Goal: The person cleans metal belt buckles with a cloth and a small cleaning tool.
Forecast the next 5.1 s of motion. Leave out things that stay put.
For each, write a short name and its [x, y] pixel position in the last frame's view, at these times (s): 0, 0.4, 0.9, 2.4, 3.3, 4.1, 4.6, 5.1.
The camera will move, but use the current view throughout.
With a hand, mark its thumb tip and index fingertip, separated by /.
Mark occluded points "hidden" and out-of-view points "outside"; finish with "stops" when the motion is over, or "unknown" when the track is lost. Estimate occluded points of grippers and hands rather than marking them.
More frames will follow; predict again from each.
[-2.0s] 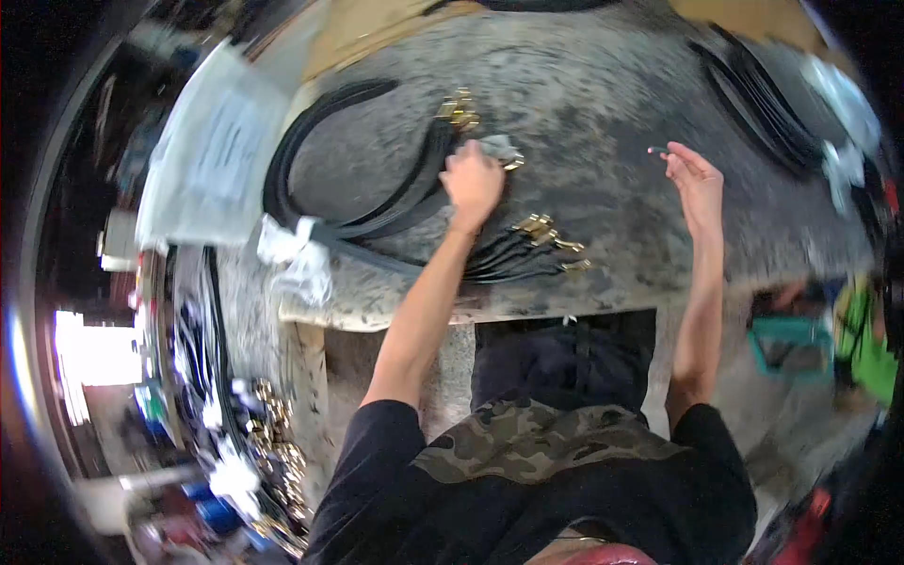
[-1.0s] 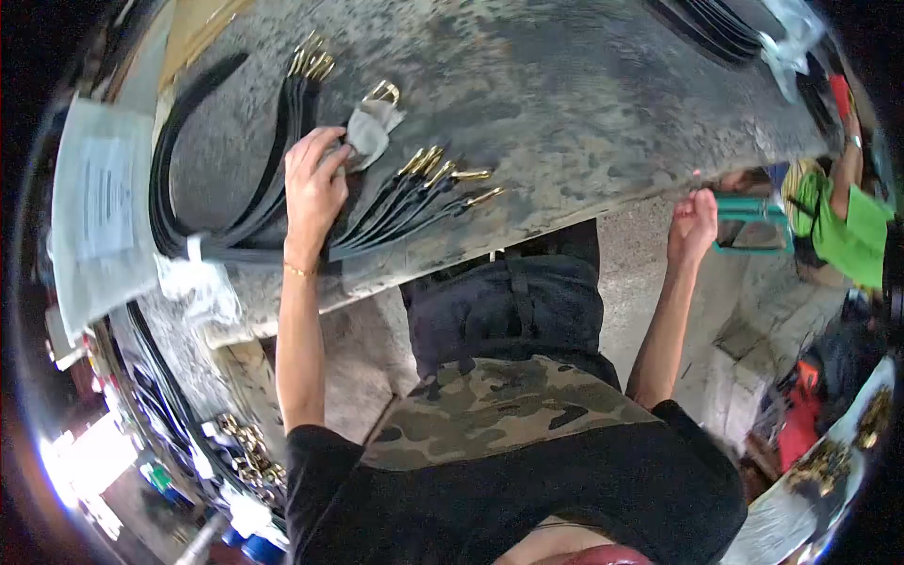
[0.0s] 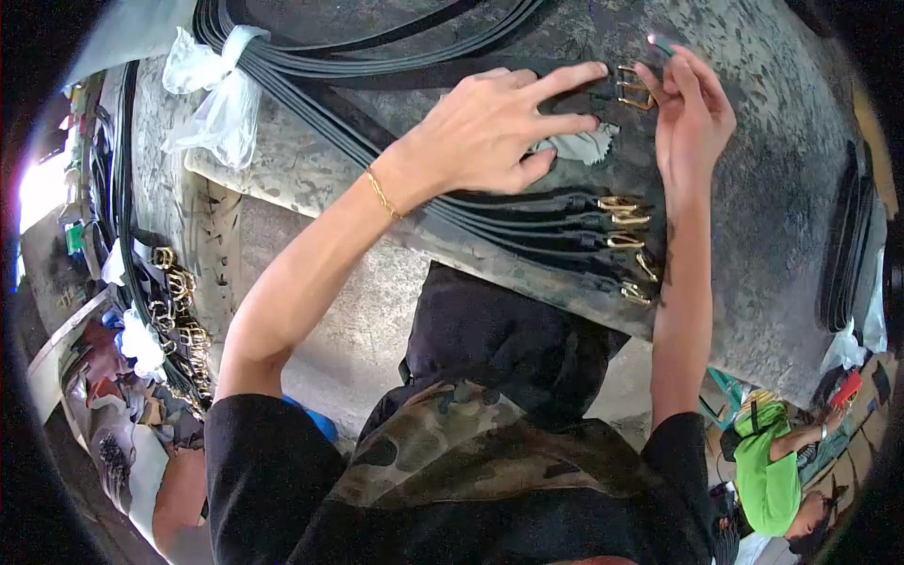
grey cleaning cloth: [579, 143] [599, 147] [603, 57] [552, 152] [555, 146] [574, 145] [546, 184] [404, 386]
small green cleaning tool: [661, 45] [672, 45] [693, 45] [668, 40] [662, 40] [698, 46] [701, 52] [692, 55]
black belt with gold buckle: [438, 76] [510, 66] [520, 68] [477, 69] [454, 72] [452, 76] [420, 120] [447, 240]
left hand: [543, 148]/[595, 125] [558, 150]/[599, 120] [605, 111]/[621, 74] [557, 115]/[587, 87] [559, 115]/[586, 63] [577, 98]/[584, 86] [540, 166]/[545, 143] [427, 312]/[424, 283]
right hand: [675, 64]/[668, 44] [689, 64]/[682, 45] [706, 71]/[704, 48] [687, 52]/[681, 41] [683, 64]/[678, 48] [711, 65]/[701, 48] [711, 73]/[702, 56] [708, 75]/[697, 55]

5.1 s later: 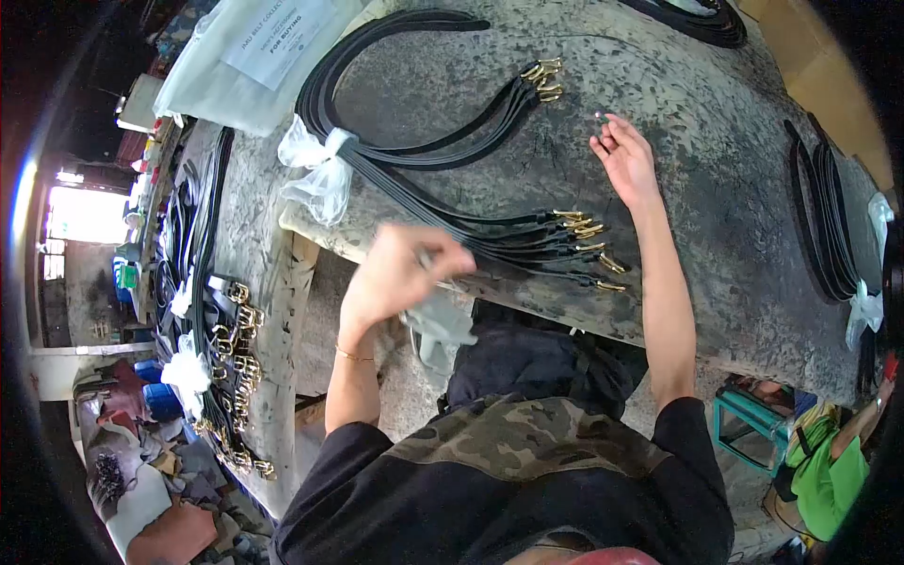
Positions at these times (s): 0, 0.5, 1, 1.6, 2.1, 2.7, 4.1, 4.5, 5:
grey cleaning cloth: [439, 322] [581, 202] [537, 222] [560, 246] [561, 247] [564, 250] stops
small green cleaning tool: [602, 117] [617, 117] [607, 121] [749, 372] [745, 373] [737, 361] [736, 362] [736, 357] [741, 357]
left hand: [456, 258]/[455, 249] [569, 245]/[560, 216] [518, 191]/[511, 214] [558, 210]/[531, 221] [556, 214]/[527, 221] [558, 219]/[530, 225] [560, 220]/[532, 224] [561, 221]/[530, 225] [556, 219]/[538, 222]
right hand: [615, 124]/[606, 116] [630, 130]/[624, 120] [620, 133]/[615, 124] [747, 367]/[753, 366] [743, 387]/[749, 384] [743, 363]/[746, 356] [742, 357]/[747, 359] [745, 352]/[750, 357] [754, 332]/[758, 342]

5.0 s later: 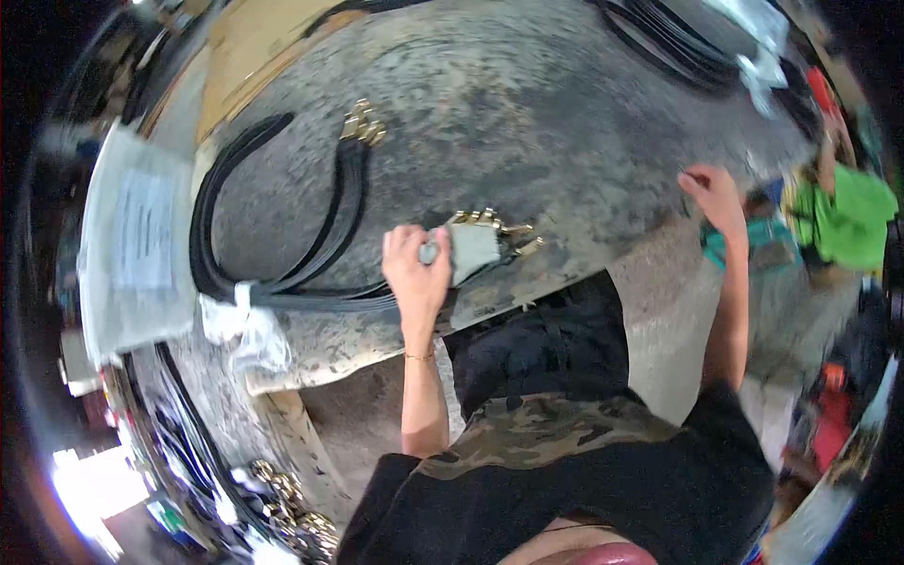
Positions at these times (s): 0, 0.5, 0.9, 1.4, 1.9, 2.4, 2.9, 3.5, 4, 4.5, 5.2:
grey cleaning cloth: [470, 249] [473, 258] [466, 261] [414, 187] [388, 196] [403, 159] [459, 102] [345, 214] [352, 186] [341, 210] [355, 270]
left hand: [442, 232]/[430, 245] [454, 261]/[439, 257] [449, 265]/[433, 258] [398, 200]/[360, 180] [339, 209]/[325, 202] [339, 205]/[326, 200] [335, 206]/[325, 199] [328, 206]/[320, 197] [326, 204]/[319, 197] [308, 211]/[297, 207] [315, 206]/[305, 202]
right hand: [679, 179]/[689, 183] [399, 220]/[383, 216] [428, 175]/[405, 166] [426, 193]/[398, 162] [416, 174]/[397, 177] [383, 196]/[354, 187] [428, 103]/[420, 96] [342, 222]/[338, 201] [373, 181]/[362, 170] [366, 194]/[337, 191] [376, 256]/[350, 271]

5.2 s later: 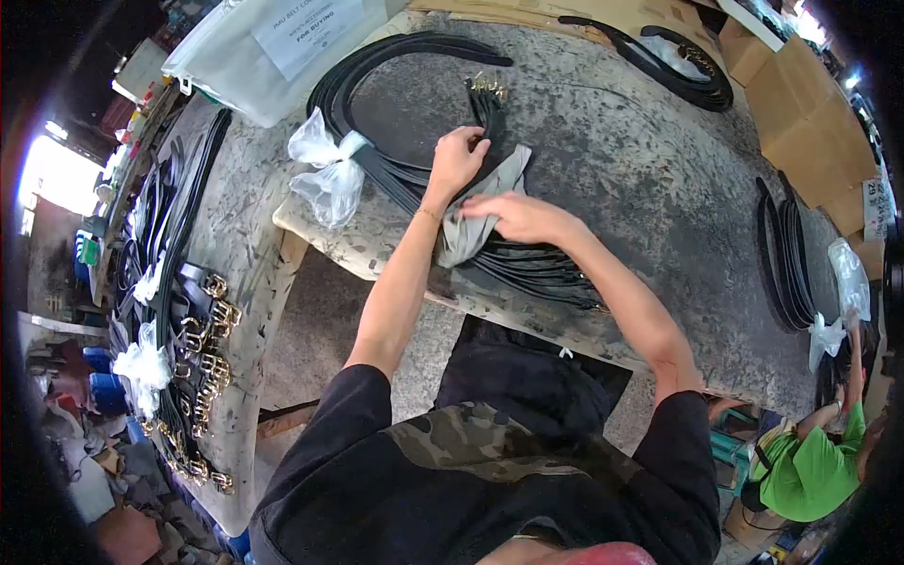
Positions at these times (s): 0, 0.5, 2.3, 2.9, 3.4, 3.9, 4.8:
grey cleaning cloth: [480, 212] [618, 181] [539, 157] [633, 138] [561, 183] [557, 216] [695, 174]
right hand: [505, 218]/[474, 209] [643, 179]/[621, 160] [562, 175]/[559, 157] [647, 164]/[649, 157] [606, 208]/[582, 191] [601, 233]/[578, 223] [694, 193]/[704, 182]

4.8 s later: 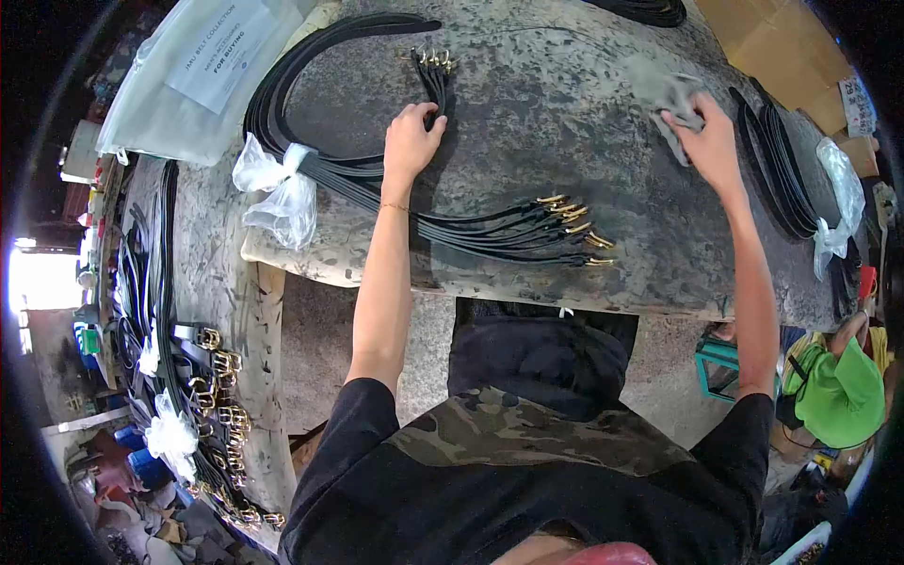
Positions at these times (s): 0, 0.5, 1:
grey cleaning cloth: [667, 96] [628, 173] [611, 141]
right hand: [671, 117]/[679, 104] [652, 195]/[633, 178] [619, 160]/[603, 133]

